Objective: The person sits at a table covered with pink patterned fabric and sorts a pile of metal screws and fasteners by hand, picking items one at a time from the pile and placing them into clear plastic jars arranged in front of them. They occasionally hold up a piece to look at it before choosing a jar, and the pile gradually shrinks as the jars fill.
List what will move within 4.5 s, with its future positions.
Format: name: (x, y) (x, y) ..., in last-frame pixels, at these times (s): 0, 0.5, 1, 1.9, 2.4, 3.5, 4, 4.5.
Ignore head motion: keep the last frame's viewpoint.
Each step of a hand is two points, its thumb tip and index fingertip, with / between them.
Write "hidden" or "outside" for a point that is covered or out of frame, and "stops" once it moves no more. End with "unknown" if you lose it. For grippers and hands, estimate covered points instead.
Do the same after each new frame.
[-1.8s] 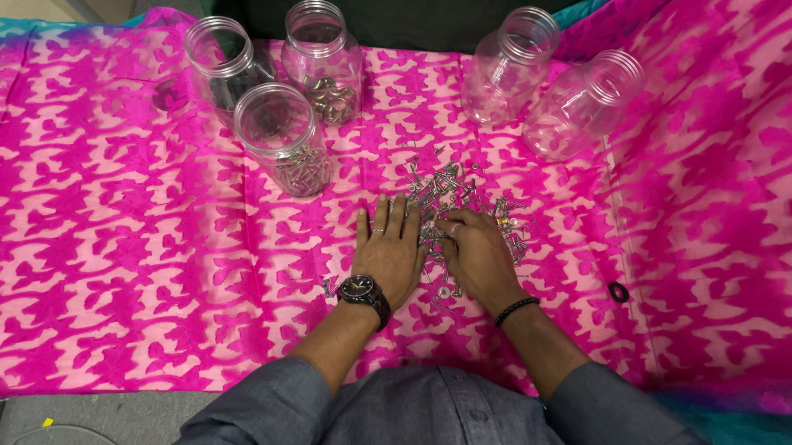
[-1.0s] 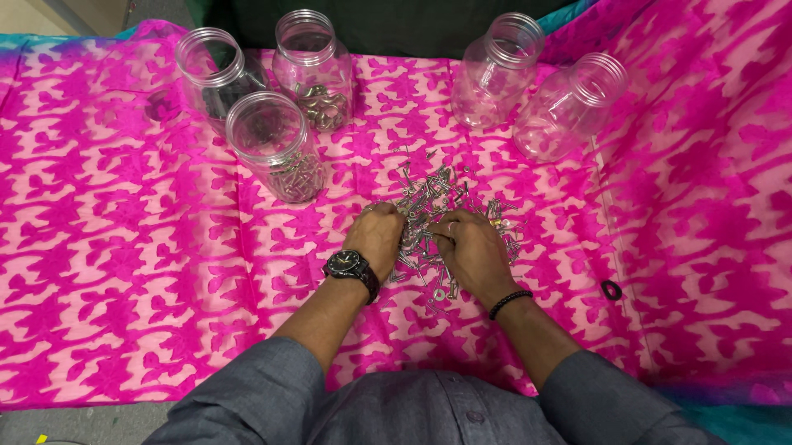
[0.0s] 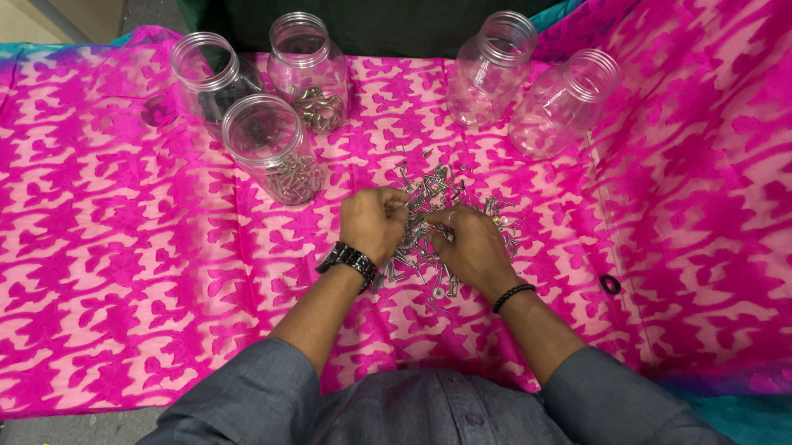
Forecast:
small silver screw: hidden (433, 213) (476, 164) (458, 191) (442, 199) (337, 150) (257, 119) hidden
left hand: (400, 210)/(402, 198) (428, 209)/(422, 200) (423, 191)/(427, 181) (453, 191)/(452, 186) (434, 198)/(433, 186) (335, 145)/(322, 137) (251, 120)/(248, 103) (294, 188)/(295, 173)
right hand: (433, 237)/(430, 218) (434, 222)/(428, 204) (487, 169)/(471, 178) (455, 204)/(442, 220) (447, 206)/(433, 213) (461, 209)/(451, 220) (462, 216)/(451, 220) (473, 209)/(473, 211)

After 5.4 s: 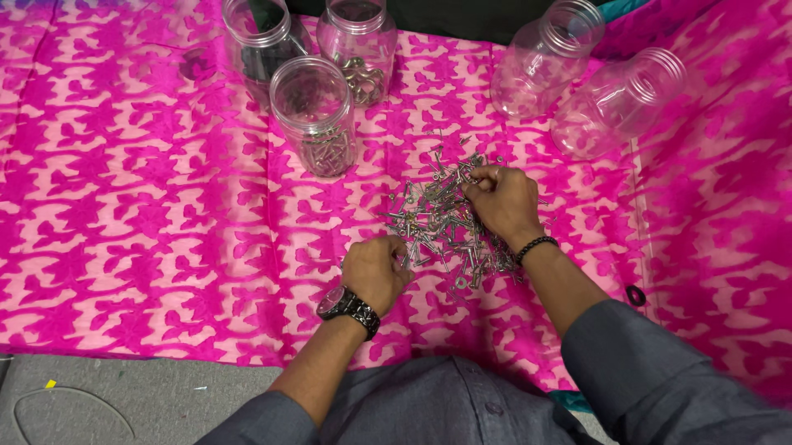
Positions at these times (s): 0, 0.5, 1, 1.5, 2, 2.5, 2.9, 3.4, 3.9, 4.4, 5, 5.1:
thin silver screw: hidden (442, 238) (458, 224) (460, 212) (449, 239) (432, 204) (434, 193) (467, 189) (310, 35) hidden hidden hidden
left hand: (408, 271)/(401, 254) (438, 245)/(441, 233) (455, 235)/(462, 201) (452, 219)/(439, 224) (450, 234)/(436, 232) (435, 210)/(423, 207) (439, 197)/(444, 191) (463, 192)/(452, 176) (303, 46)/(296, 29) (281, 80)/(280, 69) (318, 94)/(311, 86) (321, 91)/(315, 83)
right hand: (467, 189)/(475, 177) (464, 186)/(474, 192) (471, 211)/(467, 221) (473, 210)/(470, 220) (471, 234)/(481, 198) (476, 231)/(478, 204) (476, 230)/(477, 202) (479, 228)/(478, 202) (481, 231)/(483, 203) stops

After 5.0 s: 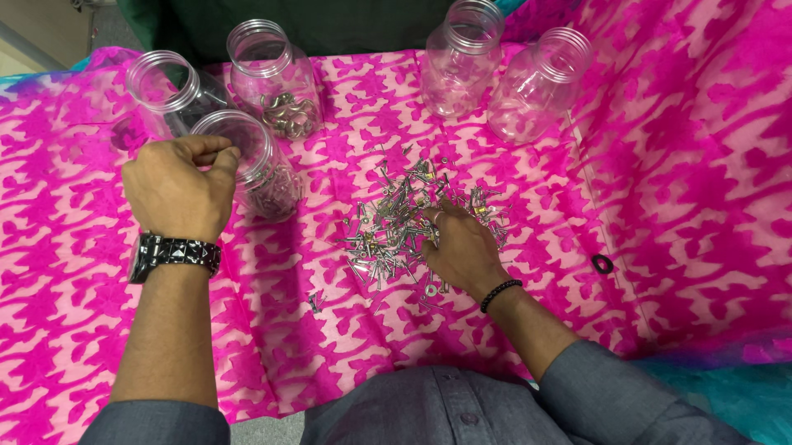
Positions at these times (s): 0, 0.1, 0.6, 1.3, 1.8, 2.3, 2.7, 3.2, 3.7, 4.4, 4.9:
left hand: (230, 150)/(221, 144) (231, 147)/(224, 141) (231, 140)/(226, 132) (391, 240)/(367, 196) (390, 253)/(390, 218) (360, 255)/(360, 222) (351, 257)/(350, 248) (354, 250)/(359, 246) (349, 247)/(355, 241) (357, 272)/(366, 232) (376, 265)/(374, 230)
right hand: (425, 243)/(427, 210) (425, 243)/(426, 210) (423, 245)/(427, 212) (422, 245)/(425, 216) (422, 244)/(424, 213) (423, 244)/(423, 217) (422, 244)/(424, 216) (420, 243)/(423, 218) (421, 242)/(426, 217) (424, 232)/(421, 219) (436, 229)/(429, 218)

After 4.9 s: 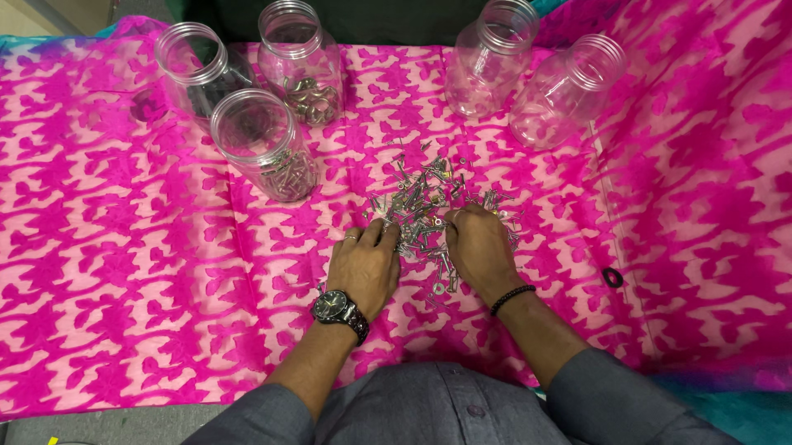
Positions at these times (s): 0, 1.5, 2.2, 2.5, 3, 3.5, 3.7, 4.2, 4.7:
left hand: (391, 258)/(392, 223) (392, 250)/(403, 243) (406, 237)/(410, 201) (407, 228)/(403, 180) (415, 224)/(404, 177) (406, 228)/(417, 190) (404, 221)/(413, 202) (386, 229)/(400, 208) (385, 223)/(394, 215)
right hand: (453, 228)/(447, 215) (438, 227)/(436, 223) (426, 233)/(422, 209) (426, 223)/(432, 185) (429, 216)/(429, 179) (426, 218)/(419, 207) (428, 218)/(419, 209) (441, 225)/(434, 211) (452, 213)/(443, 210)

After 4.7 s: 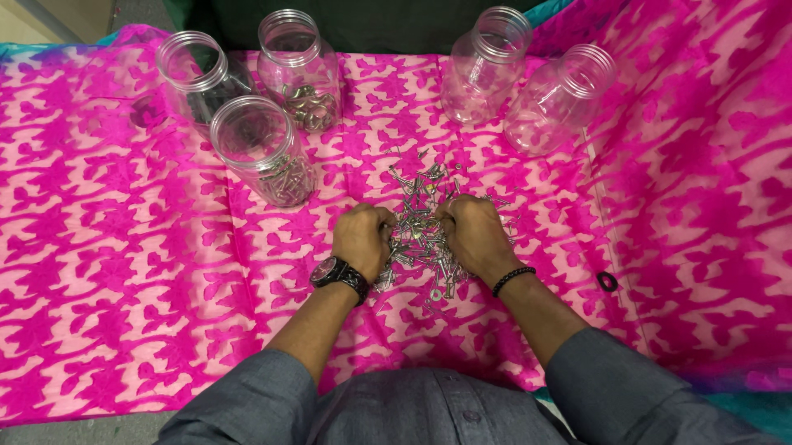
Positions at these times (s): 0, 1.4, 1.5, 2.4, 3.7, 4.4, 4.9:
short metal bolt: hidden hidden hidden hidden (429, 221) (433, 221) (419, 193)
left hand: (382, 227)/(391, 220) (370, 283)/(361, 243) (374, 295)/(367, 247) (395, 274)/(378, 260) (428, 219)/(428, 206) (437, 231)/(428, 220) (419, 201)/(427, 194)
right hand: (449, 218)/(439, 215) (450, 265)/(457, 264) (447, 278)/(455, 275) (457, 260)/(457, 263) (453, 230)/(448, 226) (484, 238)/(494, 215) (482, 230)/(492, 215)

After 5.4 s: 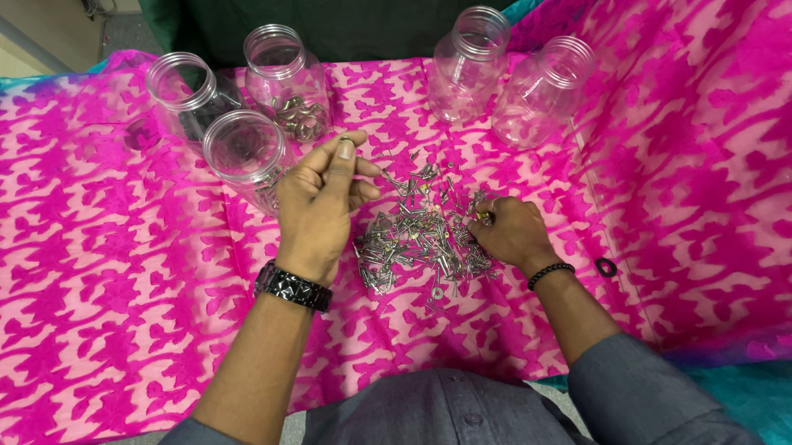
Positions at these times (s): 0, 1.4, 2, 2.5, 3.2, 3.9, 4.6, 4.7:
short metal bolt: (349, 142) (238, 147) (236, 145) hidden hidden hidden hidden hidden
left hand: (348, 146)/(366, 135) (240, 151)/(227, 148) (234, 155)/(230, 147) (234, 156)/(230, 139) (433, 265)/(408, 206) (429, 272)/(413, 218) (399, 257)/(404, 252) (393, 258)/(396, 250)
right hand: (472, 225)/(480, 209) (467, 231)/(479, 214) (464, 231)/(478, 212) (463, 233)/(478, 213) (459, 232)/(476, 211) (487, 222)/(480, 206) (447, 256)/(460, 249) (437, 279)/(448, 256)

